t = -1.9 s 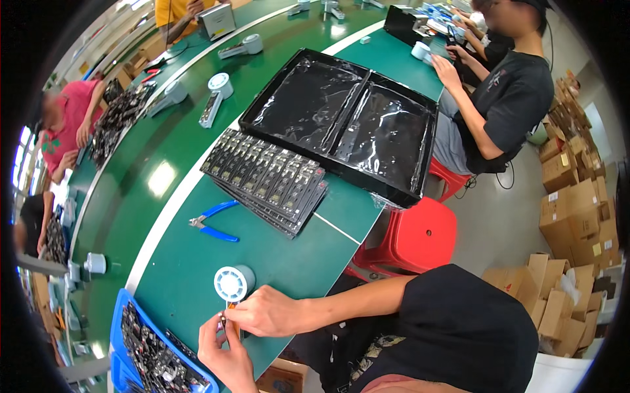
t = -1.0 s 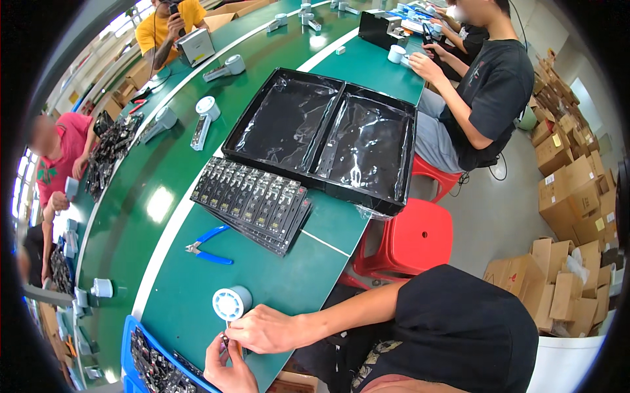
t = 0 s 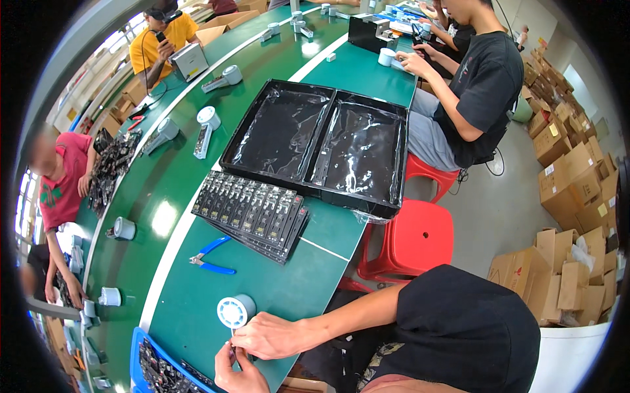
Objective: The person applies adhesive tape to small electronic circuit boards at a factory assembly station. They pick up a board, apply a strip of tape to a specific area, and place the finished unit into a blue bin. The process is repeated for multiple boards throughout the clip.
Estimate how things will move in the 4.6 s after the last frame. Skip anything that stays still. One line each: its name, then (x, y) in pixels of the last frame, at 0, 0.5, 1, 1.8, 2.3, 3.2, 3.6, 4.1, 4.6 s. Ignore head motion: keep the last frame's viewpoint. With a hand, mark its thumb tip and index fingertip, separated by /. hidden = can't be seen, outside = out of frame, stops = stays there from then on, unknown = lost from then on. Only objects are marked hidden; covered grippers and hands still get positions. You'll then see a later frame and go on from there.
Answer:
right hand: (244, 349)/(245, 345) (244, 349)/(245, 345) (247, 345)/(242, 338) (247, 339)/(241, 334) (251, 339)/(243, 336) (239, 334)/(234, 331) (241, 332)/(236, 331) (244, 335)/(240, 334) (245, 335)/(242, 333)

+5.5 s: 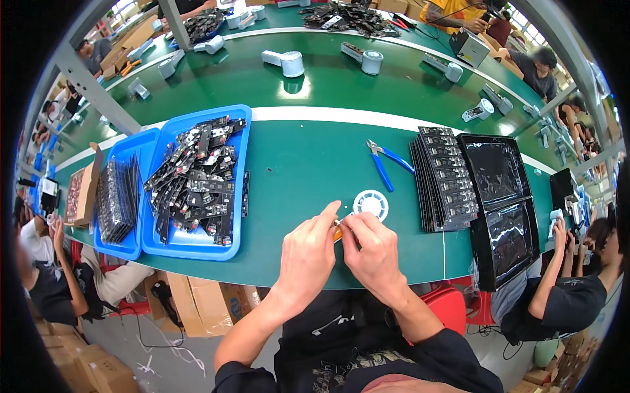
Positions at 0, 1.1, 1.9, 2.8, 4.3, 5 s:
light blue handheld fan housing: (365, 209) (370, 211) (367, 210) (376, 213) (358, 214) (429, 91)
small black circuit board: (333, 225) (332, 233) (339, 227) (356, 228) (336, 228) (423, 87)
left hand: (334, 227)/(337, 206) (329, 228)/(322, 218) (328, 227)/(315, 212) (335, 233)/(330, 221) (292, 247)/(297, 232) (387, 90)/(390, 80)
right hand: (346, 226)/(345, 223) (344, 232)/(344, 226) (343, 231)/(348, 235) (335, 280)/(336, 259) (342, 261)/(345, 229) (340, 260)/(338, 253)

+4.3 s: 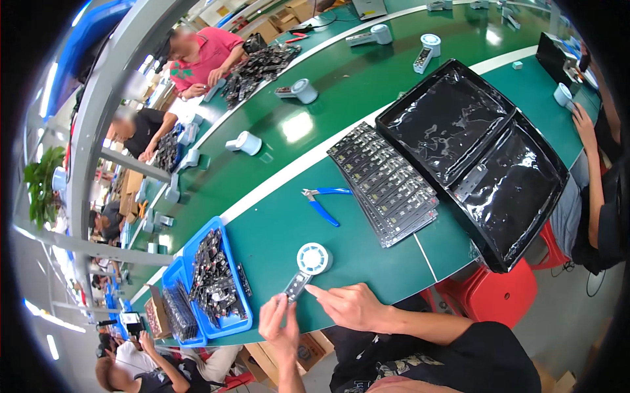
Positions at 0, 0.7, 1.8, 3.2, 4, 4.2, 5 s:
light blue handheld fan housing: (307, 268) (307, 110) (318, 120) stops
light blue handheld fan housing: (245, 143) (245, 143) (220, 146) (328, 281) (335, 280) (337, 278) (339, 276)
small black circuit board: (296, 286) (294, 117) (304, 129) stops
left hand: (291, 304)/(284, 295) (304, 125)/(300, 114) (217, 138)/(205, 141) (290, 300)/(286, 293) (307, 313)/(297, 301) (255, 309)/(245, 300) (269, 275)/(254, 264)
right hand: (326, 304)/(307, 282) (325, 303)/(322, 297) (320, 302)/(318, 297) (330, 298)/(327, 294) (331, 309)/(318, 301) stops

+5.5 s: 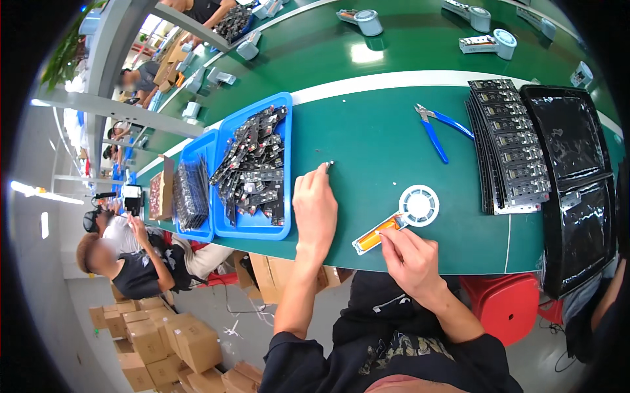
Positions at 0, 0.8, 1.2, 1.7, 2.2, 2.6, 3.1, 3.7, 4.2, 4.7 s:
small black circuit board: (327, 167) (352, 236) (359, 239) (361, 242) (365, 241) (367, 236) (367, 237) (367, 237) (372, 241) (374, 242)
left hand: (325, 177)/(324, 165) (359, 232)/(359, 214) (365, 233)/(366, 218) (366, 235)/(368, 220) (371, 236)/(373, 219) (374, 237)/(374, 222) (374, 237)/(373, 225) (372, 237)/(372, 225) (375, 241)/(377, 229) (377, 243)/(378, 230)

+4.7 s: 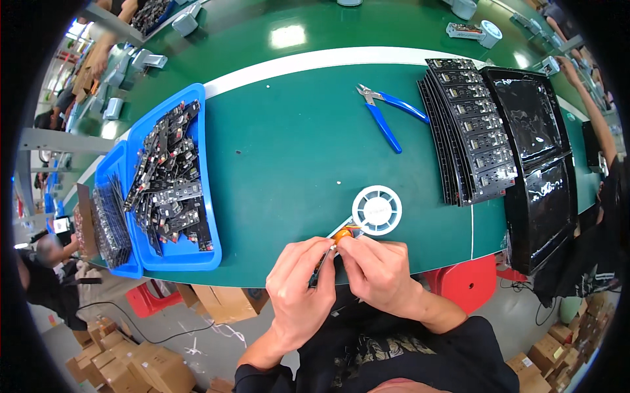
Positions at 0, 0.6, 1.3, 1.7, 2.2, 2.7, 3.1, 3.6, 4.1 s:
small black circuit board: (326, 256) (328, 260) (324, 255) (324, 253) (323, 256) (323, 253) (308, 241) (309, 240) (318, 246)
left hand: (328, 255)/(327, 242) (332, 253)/(334, 241) (329, 253)/(331, 241) (328, 252)/(329, 237) (329, 255)/(330, 239) (327, 252)/(330, 237) (312, 241)/(307, 219) (318, 237)/(317, 224) (318, 234)/(317, 227)
right hand: (345, 248)/(343, 242) (353, 254)/(351, 243) (348, 254)/(346, 244) (349, 253)/(350, 244) (349, 254)/(345, 241) (346, 252)/(344, 238) (336, 233)/(338, 221) (331, 247)/(338, 242) (335, 239)/(339, 234)

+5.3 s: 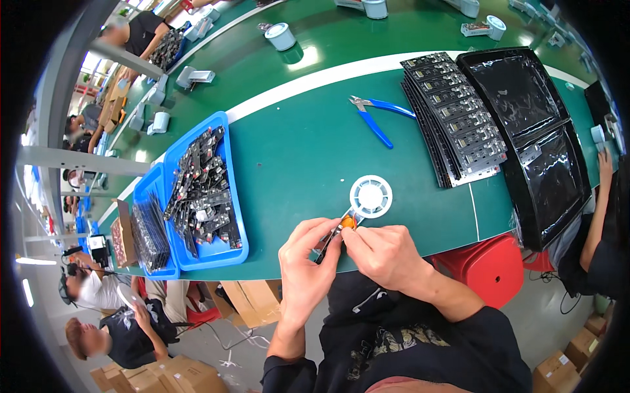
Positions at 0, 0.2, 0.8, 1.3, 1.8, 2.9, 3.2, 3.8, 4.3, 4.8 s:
small black circuit board: (327, 244) (326, 241) (327, 242) (335, 241) (329, 243) (334, 243) (330, 242) (324, 240) (319, 238) (313, 238)
left hand: (336, 235)/(337, 217) (335, 234)/(336, 216) (335, 234)/(335, 216) (336, 234)/(338, 218) (339, 233)/(336, 221) (335, 235)/(336, 222) (331, 240)/(335, 223) (329, 234)/(331, 221) (324, 244)/(326, 229) (316, 248)/(315, 224)

